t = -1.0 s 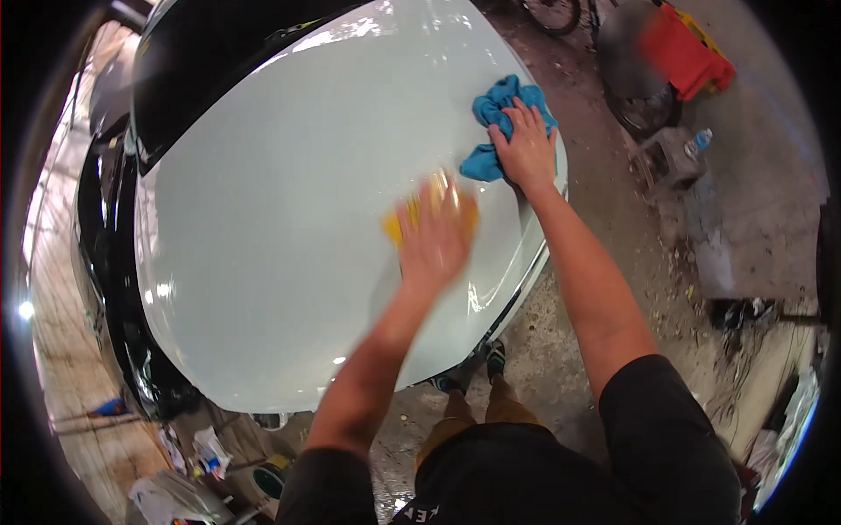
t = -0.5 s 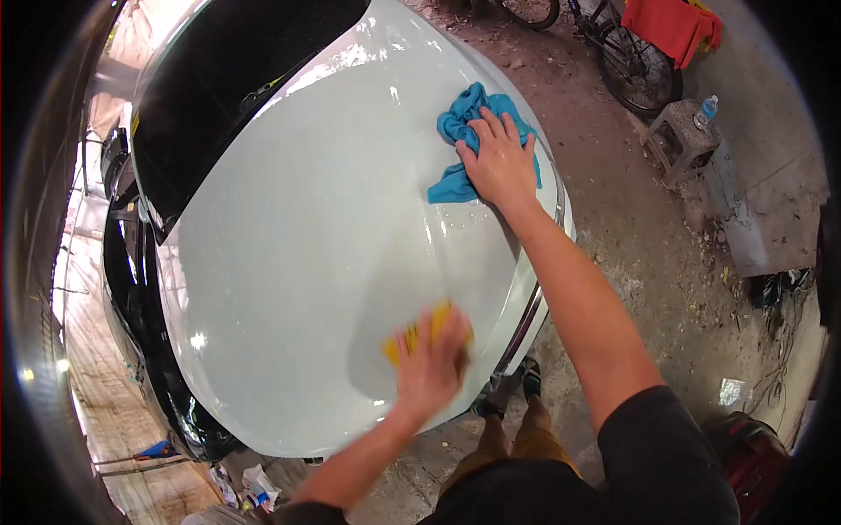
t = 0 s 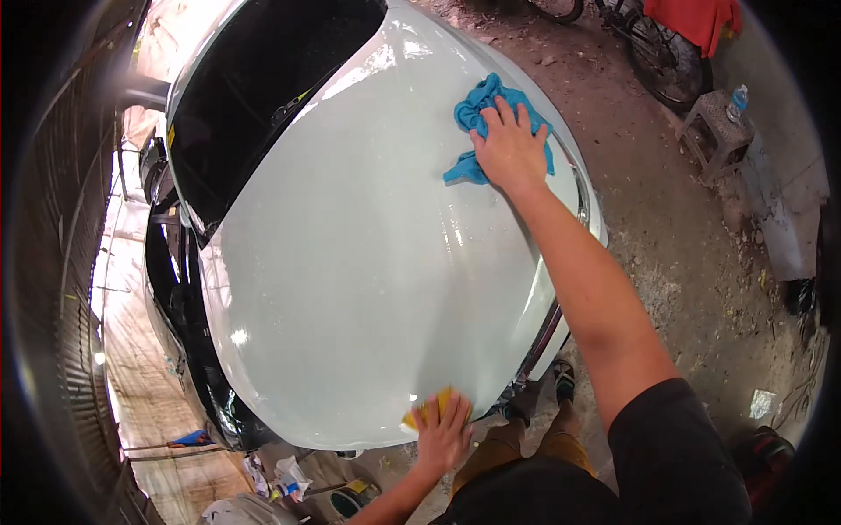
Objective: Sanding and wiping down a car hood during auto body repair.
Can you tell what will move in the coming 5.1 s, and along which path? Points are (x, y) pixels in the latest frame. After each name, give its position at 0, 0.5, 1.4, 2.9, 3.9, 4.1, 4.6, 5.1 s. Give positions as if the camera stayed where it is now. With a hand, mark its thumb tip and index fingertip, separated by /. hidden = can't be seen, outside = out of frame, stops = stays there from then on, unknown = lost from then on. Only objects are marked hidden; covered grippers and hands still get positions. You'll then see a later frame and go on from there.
yellow sandpaper pad: (435, 409) (404, 189) (429, 420) (293, 221) (379, 430) (328, 330) (269, 162) (369, 433)
blue microfiber cloth: (493, 127) (499, 125) (478, 142) (531, 123) (513, 116) (523, 126) (512, 136) (508, 119)
left hand: (471, 407)/(465, 376) (438, 209)/(428, 175) (437, 434)/(416, 415) (324, 220)/(305, 199) (407, 429)/(384, 409) (361, 325)/(342, 299) (288, 149)/(279, 141) (407, 429)/(372, 403)
right hand: (483, 133)/(495, 112) (483, 126)/(495, 105) (481, 111)/(499, 87) (532, 122)/(543, 102) (511, 115)/(522, 95) (525, 122)/(535, 102) (513, 130)/(525, 110) (507, 118)/(517, 96)

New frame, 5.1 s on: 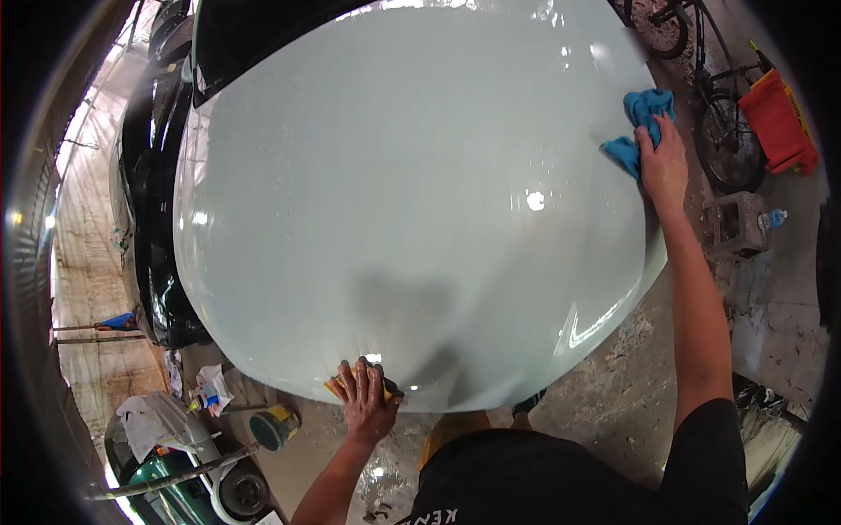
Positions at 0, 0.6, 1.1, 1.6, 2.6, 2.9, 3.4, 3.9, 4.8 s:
yellow sandpaper pad: (361, 386) (359, 25) (370, 344) (386, 75) (377, 287) (394, 38) (417, 250) (429, 136) (461, 384)
blue microfiber cloth: (641, 129) (654, 154) (641, 133) (654, 154) (631, 140) (644, 152) (641, 140) (637, 148) (613, 83)
left hand: (402, 389)/(376, 353) (389, 16)/(372, 4) (413, 357)/(390, 317) (428, 80)/(409, 49) (423, 289)/(383, 245) (434, 33)/(405, 15) (449, 260)/(419, 211) (475, 144)/(440, 100) (495, 379)/(446, 347)
right hand: (644, 129)/(657, 116) (656, 155)/(669, 143) (645, 129)/(658, 117) (658, 154)/(670, 140) (633, 145)/(647, 129) (644, 158)/(656, 140) (632, 144)/(644, 126) (632, 160)/(644, 139) (616, 79)/(625, 67)

